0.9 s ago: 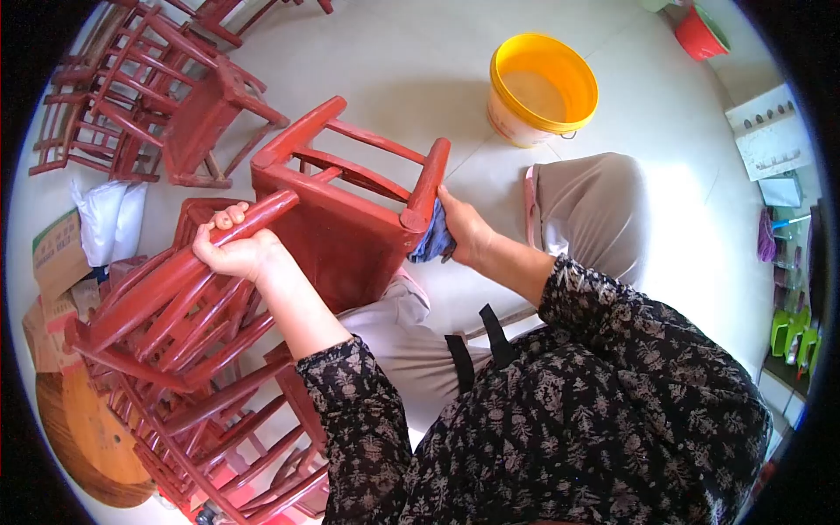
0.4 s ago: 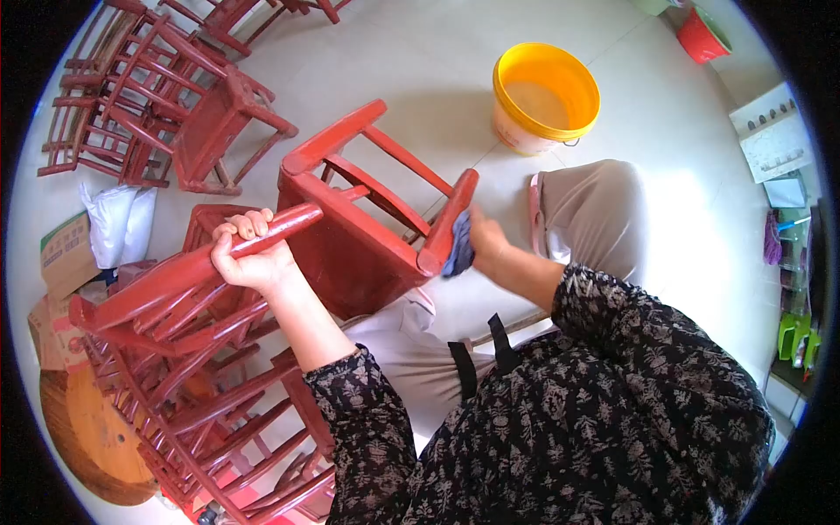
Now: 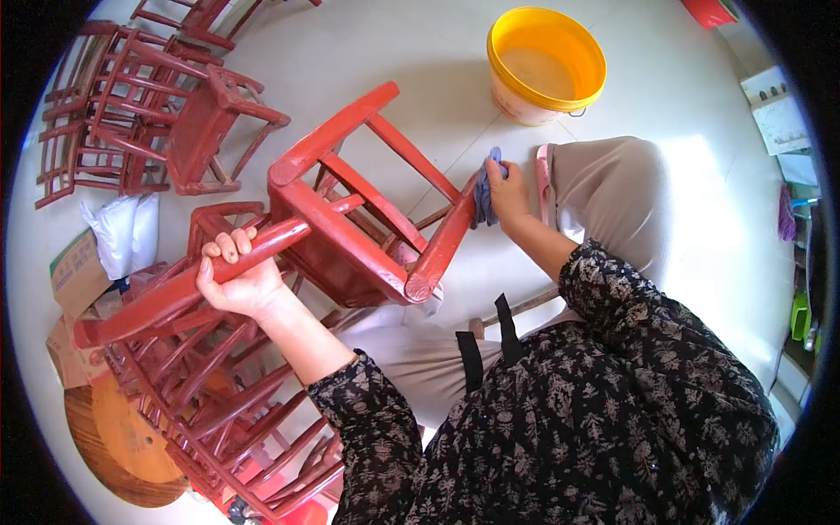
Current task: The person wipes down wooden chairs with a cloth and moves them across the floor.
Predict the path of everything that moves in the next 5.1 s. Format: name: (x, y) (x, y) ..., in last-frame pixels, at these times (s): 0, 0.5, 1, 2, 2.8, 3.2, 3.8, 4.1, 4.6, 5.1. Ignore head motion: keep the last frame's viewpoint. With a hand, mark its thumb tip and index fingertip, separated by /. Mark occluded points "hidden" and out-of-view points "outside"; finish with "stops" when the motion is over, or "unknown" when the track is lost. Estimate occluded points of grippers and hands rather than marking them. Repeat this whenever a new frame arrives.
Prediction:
red wooden chair: (308, 243) (317, 257) (309, 262) (283, 227) (284, 201) (296, 185) (268, 197) stops
blue cloth: (487, 193) (464, 226) (445, 210) (447, 205) (435, 212) (453, 213) (515, 223) (497, 76) (129, 98) (162, 147)
left hand: (204, 261)/(215, 256) (207, 306)/(219, 296) (204, 302)/(217, 291) (227, 174)/(232, 179) (258, 96)/(251, 101) (277, 89)/(267, 94) (199, 199)/(161, 190) (171, 270)/(157, 254) (136, 82)/(152, 76) (142, 155)/(155, 144)
right hand: (491, 160)/(500, 165) (451, 195)/(436, 202) (439, 177)/(431, 186) (432, 183)/(434, 178) (419, 173)/(417, 178) (450, 173)/(437, 185) (515, 176)/(493, 195) outside/(446, 42) (131, 23)/(139, 81) outside

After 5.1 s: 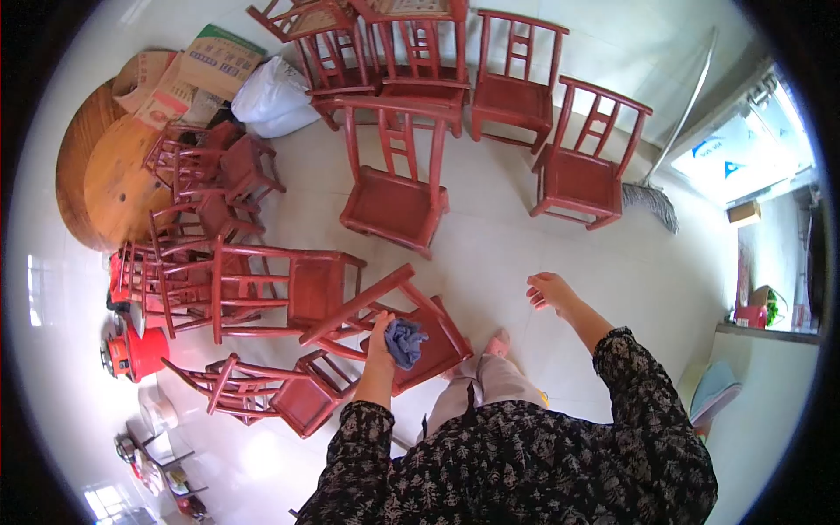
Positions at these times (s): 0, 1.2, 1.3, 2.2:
red wooden chair: (400, 339) (394, 302) (393, 285) (373, 176)
blue cloth: (404, 343) (391, 286) (382, 268) (355, 128)
red wooden chair: (394, 186) (450, 168) (471, 170) (511, 181)
left hand: (392, 314)/(401, 323) (371, 278)/(383, 270) (363, 260)/(375, 253) (342, 119)/(354, 114)
right hand: (528, 278)/(527, 285) (511, 150)/(523, 148) (534, 156)/(545, 157) (581, 177)/(593, 176)

